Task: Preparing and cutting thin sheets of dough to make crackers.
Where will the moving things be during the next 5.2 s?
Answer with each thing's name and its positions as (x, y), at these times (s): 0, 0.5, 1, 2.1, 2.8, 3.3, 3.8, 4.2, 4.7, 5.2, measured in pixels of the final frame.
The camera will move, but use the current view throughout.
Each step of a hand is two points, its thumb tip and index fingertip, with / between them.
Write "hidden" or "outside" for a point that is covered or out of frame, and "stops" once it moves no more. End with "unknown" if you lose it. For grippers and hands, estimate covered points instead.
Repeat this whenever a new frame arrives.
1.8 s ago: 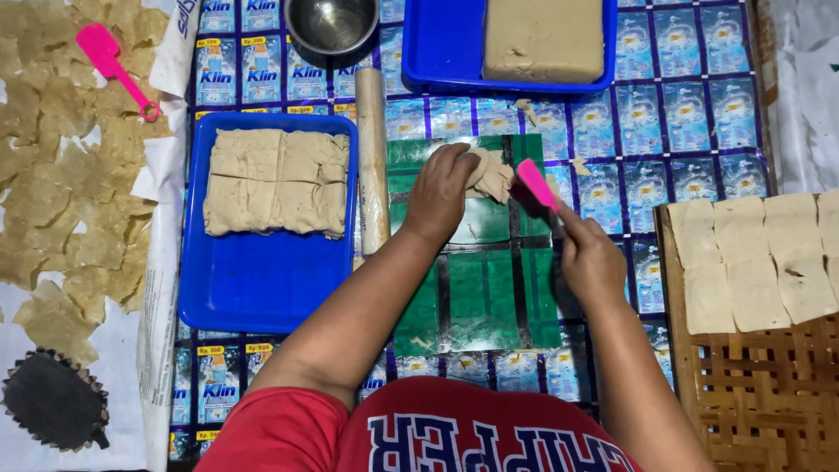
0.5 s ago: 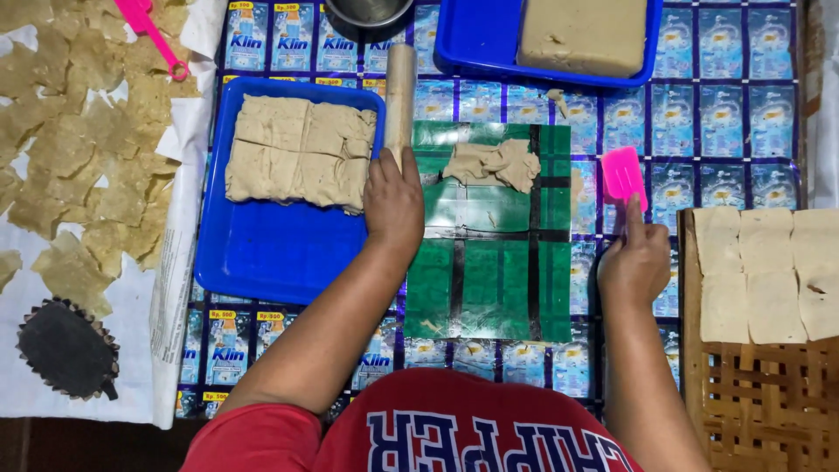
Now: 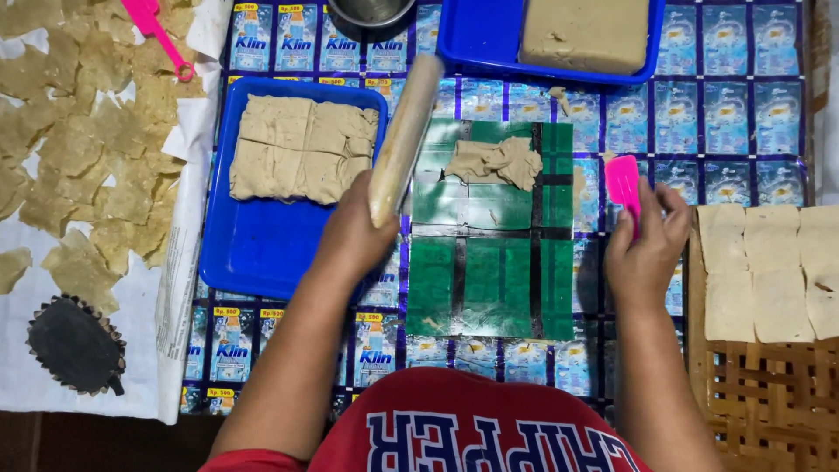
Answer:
wooden rolling pin: (404, 142) (492, 166) (495, 164) (491, 170) (480, 210) (483, 183) (484, 210) (481, 237) (491, 186) (487, 203)
left hand: (394, 220)/(374, 177) (451, 189)/(451, 151) (441, 131)/(433, 139) (438, 134)/(437, 110) (438, 194)/(430, 162) (437, 144)/(430, 107) (444, 196)/(438, 167) (444, 243)/(429, 209) (452, 128)/(433, 92) (448, 188)/(443, 153)
right hand: (626, 213)/(642, 178) (549, 134)/(571, 141) (550, 128)/(560, 134) (531, 121)/(545, 75) (520, 197)/(539, 155) (523, 142)/(531, 94) (526, 193)/(541, 158) (515, 239)/(541, 197) (532, 130)/(548, 87) (523, 190)/(550, 152)

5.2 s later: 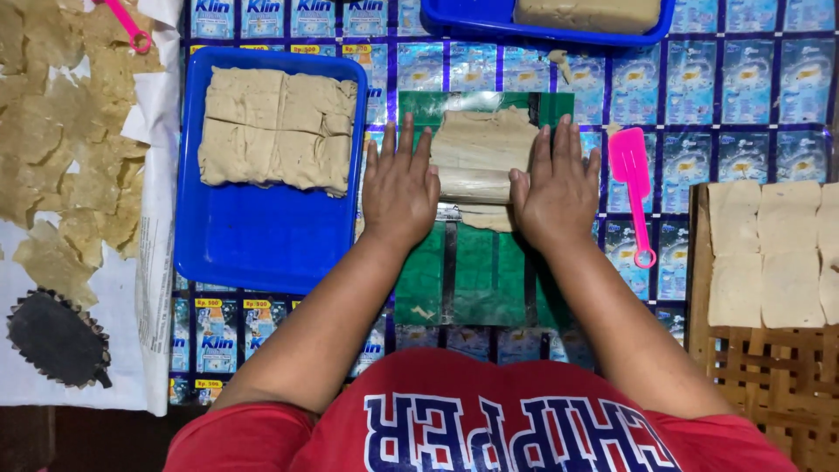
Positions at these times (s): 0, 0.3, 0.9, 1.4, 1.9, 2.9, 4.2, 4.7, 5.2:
wooden rolling pin: (473, 185) (479, 195) (477, 239) (488, 196) (491, 173) (407, 162) (419, 177) stops
pink plastic spatula: (634, 195) (634, 195) (634, 195) (634, 195) (634, 195) (572, 285) (531, 234) (618, 217) (604, 190)
left hand: (432, 169)/(425, 131) (428, 141)/(418, 95) (459, 244)/(442, 191) (451, 154)/(436, 113) (457, 120)/(434, 74) (420, 238)/(392, 197) (428, 249)/(425, 215) stops
right hand: (512, 170)/(541, 128) (521, 139)/(552, 102) (521, 223)/(539, 187) (531, 160)/(547, 121) (534, 133)/(565, 93) (570, 275)/(583, 276) (531, 220)/(542, 215) (605, 203)/(606, 198) (581, 186)/(588, 182)

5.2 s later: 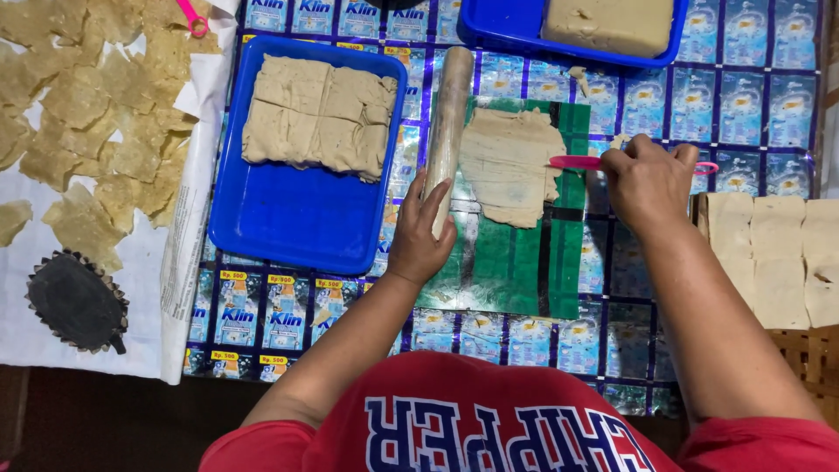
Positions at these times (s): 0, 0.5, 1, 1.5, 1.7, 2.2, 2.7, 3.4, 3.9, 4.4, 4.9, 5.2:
pink plastic spatula: (629, 165) (591, 160) (537, 181) (487, 274) (484, 272) (482, 253) (482, 222) (618, 218) (603, 206) (555, 203) (614, 255) (603, 210)
right hand: (601, 170)/(608, 166) (570, 156)/(574, 166) (526, 179)/(535, 180) (486, 265)/(498, 260) (483, 262)/(495, 257) (482, 242)/(492, 239) (484, 210)/(494, 208) (602, 217)/(605, 215) (591, 211)/(590, 206) (540, 207)/(541, 208) (598, 252)/(593, 229) (587, 205)/(582, 191)

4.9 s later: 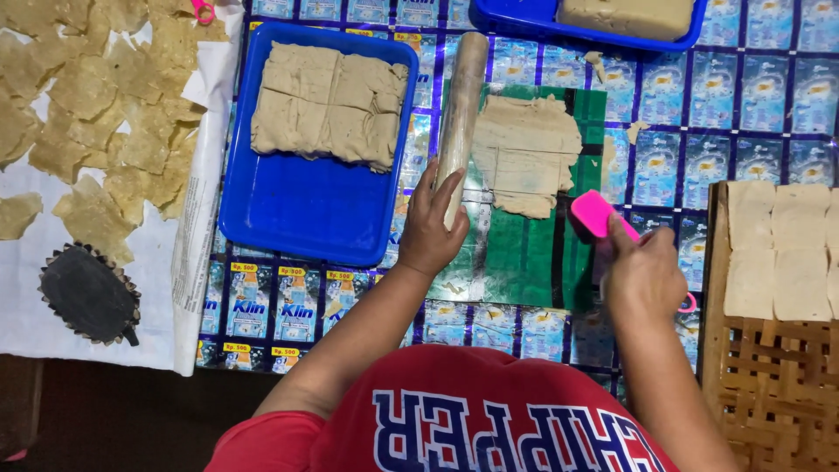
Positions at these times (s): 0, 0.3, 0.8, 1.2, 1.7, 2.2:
pink plastic spatula: (631, 245) (619, 199) (626, 197) (560, 258) (553, 204) (591, 202)
thin strip of dough trimming: (524, 206) (524, 206) (524, 206) (521, 206) (524, 142) (561, 101)
right hand: (613, 243)/(608, 220) (602, 195)/(597, 180) (622, 193)/(617, 201) (555, 251)/(553, 254) (550, 191)/(546, 187) (588, 199)/(586, 211)

